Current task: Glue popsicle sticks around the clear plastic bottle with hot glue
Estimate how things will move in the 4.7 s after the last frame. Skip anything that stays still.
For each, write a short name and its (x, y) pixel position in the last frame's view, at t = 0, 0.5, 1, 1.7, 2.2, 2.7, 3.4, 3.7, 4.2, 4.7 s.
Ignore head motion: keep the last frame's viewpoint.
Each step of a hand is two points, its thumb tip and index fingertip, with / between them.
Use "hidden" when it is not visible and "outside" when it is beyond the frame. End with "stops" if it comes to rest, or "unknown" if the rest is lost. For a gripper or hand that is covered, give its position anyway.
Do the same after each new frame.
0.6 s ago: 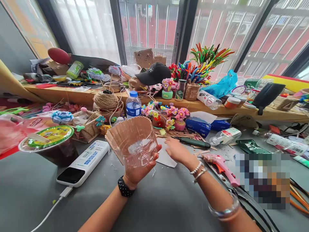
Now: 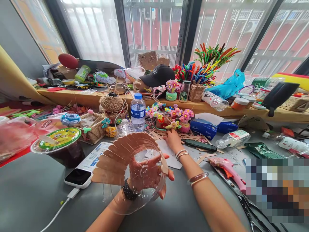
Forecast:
clear plastic bottle section covered with popsicle sticks: (133, 171) (139, 176) (145, 167) (150, 172) (153, 156) (155, 142) (160, 144) (161, 143) (164, 145) (167, 145)
wooden popsicle stick: hidden hidden (166, 126) (166, 123) (168, 123) (181, 134) (201, 132) (203, 135) (183, 147) (179, 149)
left hand: (136, 152)/(168, 156) (141, 159)/(172, 161) (142, 156)/(174, 154) (143, 152)/(170, 154) (142, 154)/(169, 152) (139, 143)/(161, 141) (151, 151)/(159, 140) (155, 148)/(160, 141) (157, 147)/(164, 142) (157, 147)/(167, 144)
right hand: (164, 137)/(167, 133) (161, 136)/(162, 132) (168, 131)/(168, 132) (169, 130)/(168, 130) (171, 130)/(168, 129) (182, 133)/(180, 134) (190, 139)/(189, 138) (192, 139)/(194, 133) (183, 146)/(187, 141) (182, 144)/(184, 135)

